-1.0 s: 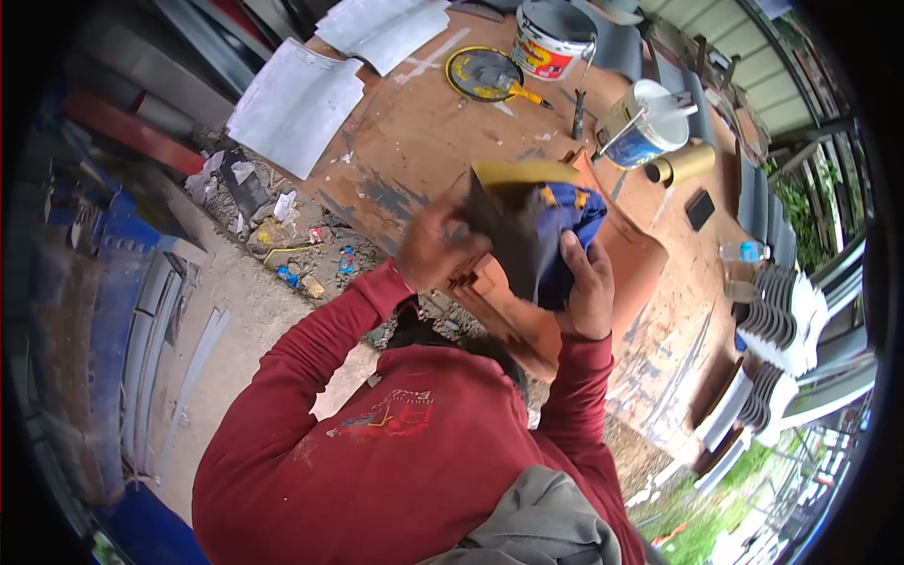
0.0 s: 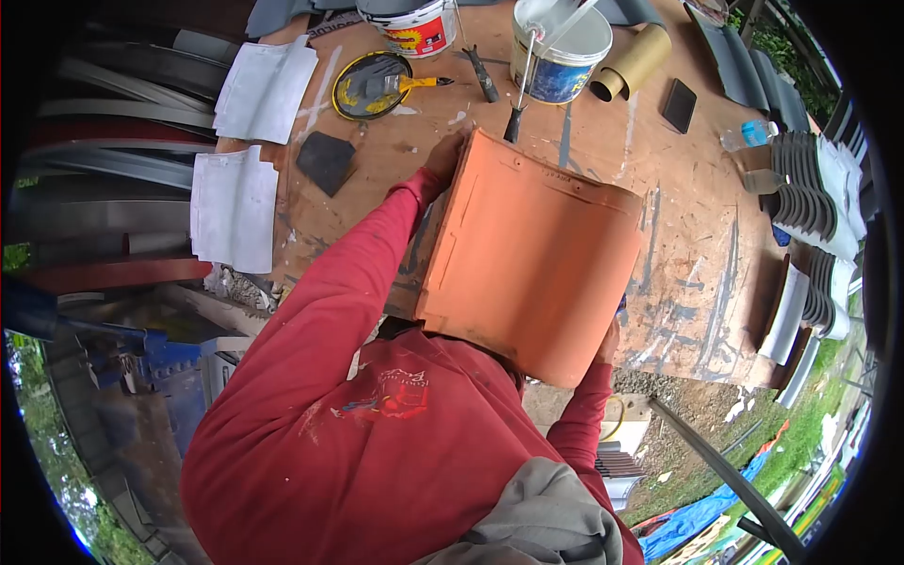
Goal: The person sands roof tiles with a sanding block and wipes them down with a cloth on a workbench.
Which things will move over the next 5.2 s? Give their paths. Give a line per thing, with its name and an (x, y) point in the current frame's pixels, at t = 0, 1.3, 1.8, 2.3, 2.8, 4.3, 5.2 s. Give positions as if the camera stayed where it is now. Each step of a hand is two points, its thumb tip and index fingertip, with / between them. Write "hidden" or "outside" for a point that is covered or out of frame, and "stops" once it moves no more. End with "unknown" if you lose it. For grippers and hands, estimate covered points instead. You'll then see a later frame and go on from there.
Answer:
orange clay roof tile: (530, 261) (409, 236) (379, 234) (381, 235) (383, 232) (624, 255) (685, 278)
blue cloth with orange pattern: (621, 302) (520, 267) (500, 251) (452, 97) (461, 147) (487, 148) (662, 294)
left hand: (464, 124)/(484, 144) (331, 138)/(346, 138) (277, 180)/(307, 169) (307, 250)/(296, 236) (300, 277)/(285, 274) (515, 168)/(510, 165) (631, 309)/(636, 305)
right hand: (600, 311)/(598, 301) (484, 280)/(490, 266) (497, 257)/(499, 255) (458, 101)/(470, 96) (429, 270)/(480, 245) (669, 290)/(671, 295) (669, 335)/(671, 302)

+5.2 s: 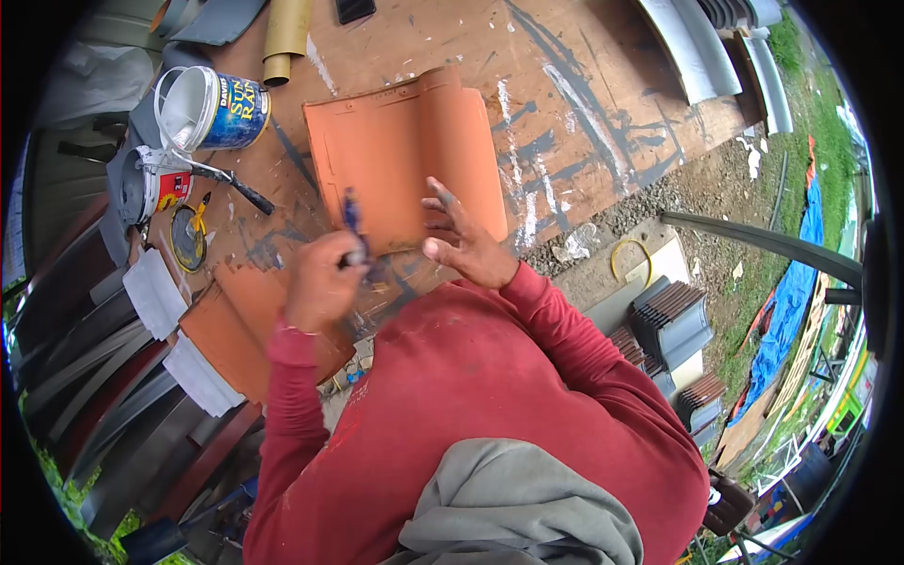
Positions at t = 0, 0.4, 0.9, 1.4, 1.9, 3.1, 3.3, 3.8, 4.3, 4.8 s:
orange clay roof tile: (405, 162) (411, 159) (404, 171) (404, 169) (401, 169) (399, 175) stops
blue cloth with orange pattern: (353, 229) (525, 91) (474, 25) (572, 232) (555, 120) (602, 113) (537, 60) (635, 130) (513, 218) (557, 221)
left hand: (358, 260)/(354, 256) (358, 140)/(334, 120) (335, 144)/(315, 129) (330, 145)/(314, 129) (331, 148)/(316, 131) stops
right hand: (430, 238)/(432, 189) (532, 130)/(528, 105) (450, 57)/(436, 42) (561, 257)/(548, 239) (512, 151)/(514, 112) (571, 118)/(585, 97) (494, 70)/(503, 42) (608, 128)/(614, 114) (513, 265)/(498, 255) (510, 235)/(515, 202)

